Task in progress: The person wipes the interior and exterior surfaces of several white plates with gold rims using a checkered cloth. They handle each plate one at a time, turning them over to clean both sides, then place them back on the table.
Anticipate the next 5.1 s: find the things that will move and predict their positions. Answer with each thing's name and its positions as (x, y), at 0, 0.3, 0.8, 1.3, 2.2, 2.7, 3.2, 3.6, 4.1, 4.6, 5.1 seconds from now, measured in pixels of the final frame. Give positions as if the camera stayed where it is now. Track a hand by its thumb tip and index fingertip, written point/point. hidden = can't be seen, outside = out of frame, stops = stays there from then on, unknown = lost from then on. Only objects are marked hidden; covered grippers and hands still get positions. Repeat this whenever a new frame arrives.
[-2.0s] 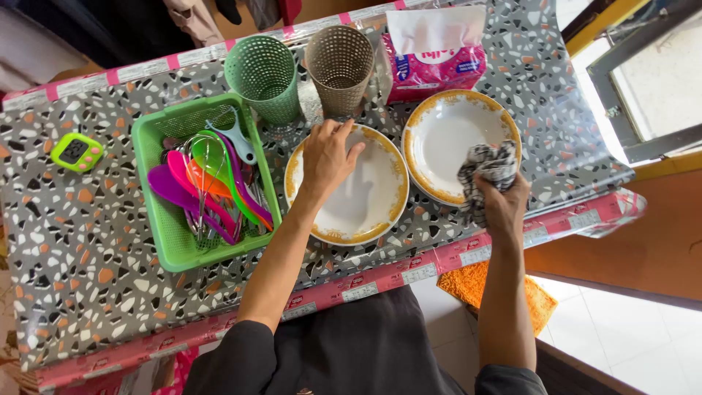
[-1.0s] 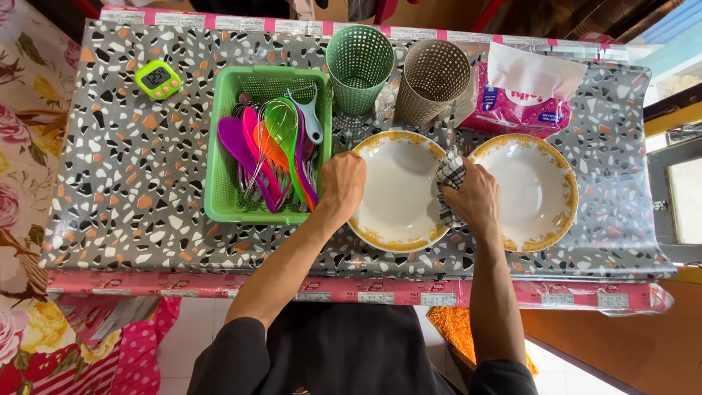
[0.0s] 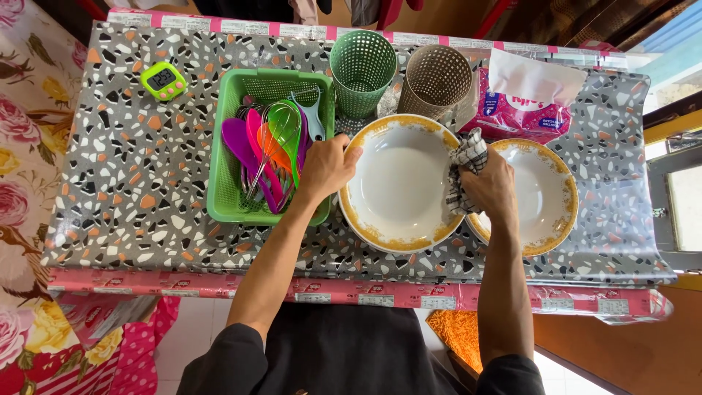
white plate with gold rim: (404, 183) (400, 175) (379, 172) (377, 171) (366, 171) (363, 161) (372, 173) (351, 162) (375, 174) (352, 167) (375, 170)
black and white checkered cloth: (466, 167) (464, 153) (470, 143) (380, 170) (372, 128) (350, 193) (331, 131) (366, 170) (321, 159) (373, 153) (329, 180)
left hand: (360, 150)/(349, 152) (355, 154)/(340, 144) (318, 162)/(339, 164) (315, 175)/(332, 166) (291, 177)/(308, 161) (288, 171)/(306, 152) (293, 182)/(314, 165) (275, 179)/(290, 160) (303, 180)/(324, 161) (276, 178)/(290, 161) (303, 181)/(326, 161)
right hand: (462, 171)/(468, 157) (456, 155)/(461, 145) (485, 118)/(469, 126) (373, 210)/(374, 155) (363, 144)/(358, 111) (345, 219)/(338, 180) (331, 151)/(320, 113) (366, 187)/(358, 155) (323, 177)/(308, 143) (369, 172)/(366, 140) (327, 198)/(312, 162)

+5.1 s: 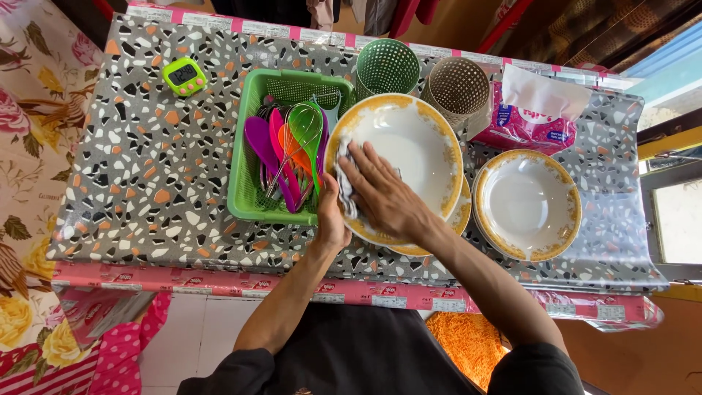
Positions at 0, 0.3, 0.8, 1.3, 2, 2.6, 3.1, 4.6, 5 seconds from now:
white plate with gold rim: (394, 170) (394, 174) (379, 161) (394, 173) (387, 162) (389, 172) (388, 162) (404, 175) (379, 160)
black and white checkered cloth: (354, 177) (382, 125) (385, 186) (369, 135) (375, 193) (385, 129) (382, 187) (366, 134) (397, 165)
left hand: (324, 178)/(345, 160) (321, 181)/(334, 165) (307, 171)/(318, 153) (321, 182)/(335, 166) (313, 168)/(324, 152) (314, 165)/(333, 150) (310, 168)/(331, 149) (325, 177)/(348, 162) (301, 169)/(317, 151)
right hand: (351, 195)/(339, 159) (380, 143)/(375, 105) (384, 201)/(373, 172) (368, 154)/(362, 118) (374, 215)/(365, 179) (382, 147)/(378, 109) (382, 208)/(374, 173) (367, 155)/(359, 117) (396, 181)/(391, 149)

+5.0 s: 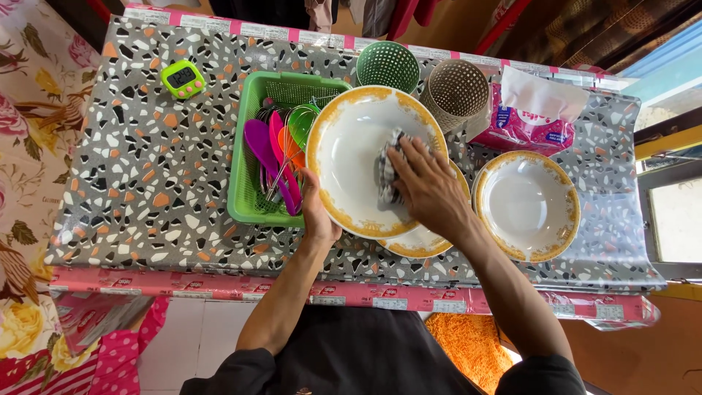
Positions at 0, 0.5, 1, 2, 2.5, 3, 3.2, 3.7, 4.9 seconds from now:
white plate with gold rim: (377, 162) (404, 178) (380, 165) (375, 164) (403, 161) (436, 180) (444, 185) (437, 177) (392, 157)
black and white checkered cloth: (396, 167) (351, 161) (402, 158) (401, 151) (369, 191) (490, 155) (519, 170) (530, 190) (440, 198)
left hand: (300, 171)/(315, 153) (324, 179)/(347, 160) (308, 165)/(318, 147) (307, 175)/(316, 154) (356, 203)/(363, 165) (433, 240)/(438, 216) (423, 240)/(450, 234) (379, 210)/(416, 201) (307, 169)/(330, 158)
right hand: (395, 183)/(390, 151) (354, 177)/(344, 142) (398, 175)/(396, 143) (395, 168)/(396, 137) (371, 203)/(366, 160) (486, 170)/(474, 159) (549, 160)/(520, 145) (511, 201)/(503, 177) (425, 207)/(444, 175)

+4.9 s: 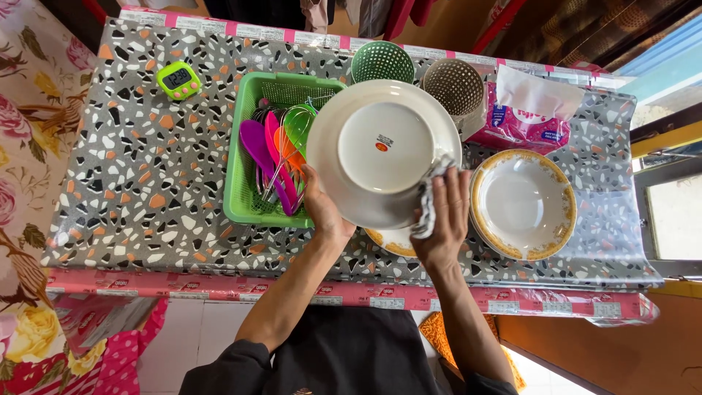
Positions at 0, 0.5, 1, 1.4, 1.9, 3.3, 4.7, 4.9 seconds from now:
white plate with gold rim: (384, 155) (385, 167) (383, 176) (372, 164) (386, 177) (389, 177) (380, 173) (382, 176)
black and white checkered cloth: (432, 195) (364, 211) (387, 129) (383, 183) (374, 142) (343, 182) (335, 192) (342, 158)
left hand: (299, 168)/(323, 156) (318, 163)/(340, 163) (304, 177)/(332, 175) (287, 164)/(321, 160) (304, 168)/(334, 173) (310, 169)/(340, 172) (310, 170)/(331, 174) (300, 173)/(332, 180)
right hand: (417, 204)/(435, 173) (353, 213)/(330, 194) (383, 137)/(374, 110) (385, 193)/(372, 152) (379, 161)/(360, 116) (343, 189)/(321, 153) (347, 190)/(313, 164) (352, 164)/(331, 123)

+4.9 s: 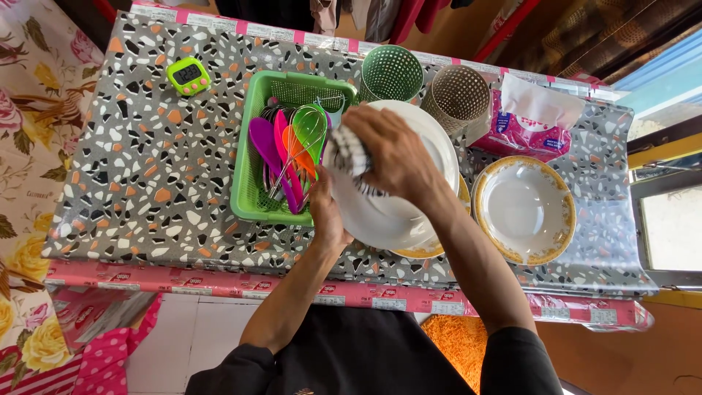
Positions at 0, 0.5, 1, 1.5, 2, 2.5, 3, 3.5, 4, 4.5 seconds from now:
white plate with gold rim: (392, 176) (386, 168) (385, 172) (376, 155) (376, 155) (397, 169) (421, 172) (422, 194) (420, 184) (411, 183)
black and white checkered cloth: (353, 156) (340, 197) (403, 134) (385, 195) (403, 188) (385, 150) (479, 124) (493, 153) (499, 173) (495, 173)
left hand: (311, 171)/(341, 178) (307, 157)/(337, 163) (301, 162)/(333, 162) (293, 157)/(322, 146) (293, 158)/(321, 144) (320, 166)/(348, 179) (393, 224)/(384, 229) (409, 240)/(398, 242) (399, 237)/(391, 189) (346, 188)/(358, 172)
right hand: (363, 163)/(344, 121) (342, 207)/(321, 170) (401, 131)/(393, 100) (374, 194)/(385, 163) (388, 200)/(397, 151) (373, 168)/(378, 108) (478, 106)/(471, 111) (491, 155)/(484, 158) (491, 182)/(489, 183) (478, 182)/(475, 183)

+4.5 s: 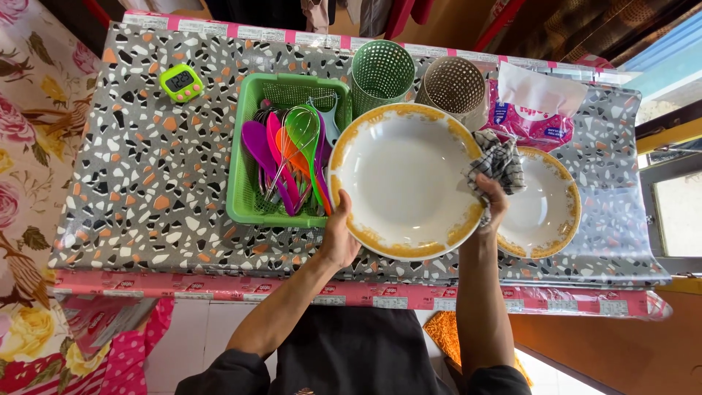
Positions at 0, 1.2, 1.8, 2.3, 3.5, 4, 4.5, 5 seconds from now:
white plate with gold rim: (408, 182) (395, 176) (388, 176) (375, 171) (363, 159) (371, 159) (387, 158) (418, 158)
black and white checkered cloth: (495, 169) (368, 190) (388, 127) (425, 143) (439, 196) (443, 197) (454, 201) (480, 207)
left hand: (342, 190)/(355, 173) (325, 187)/(344, 167) (320, 190)/(326, 170) (307, 187)/(309, 169) (292, 174)/(302, 155) (308, 172)/(308, 156) (322, 159)/(318, 141) (352, 156)/(350, 135)
right hand: (478, 179)/(475, 179) (363, 225)/(343, 197) (376, 156)/(366, 120) (419, 154)/(414, 123) (442, 184)/(438, 186) (437, 181)/(437, 184) (452, 186)/(449, 188) (481, 192)/(477, 195)

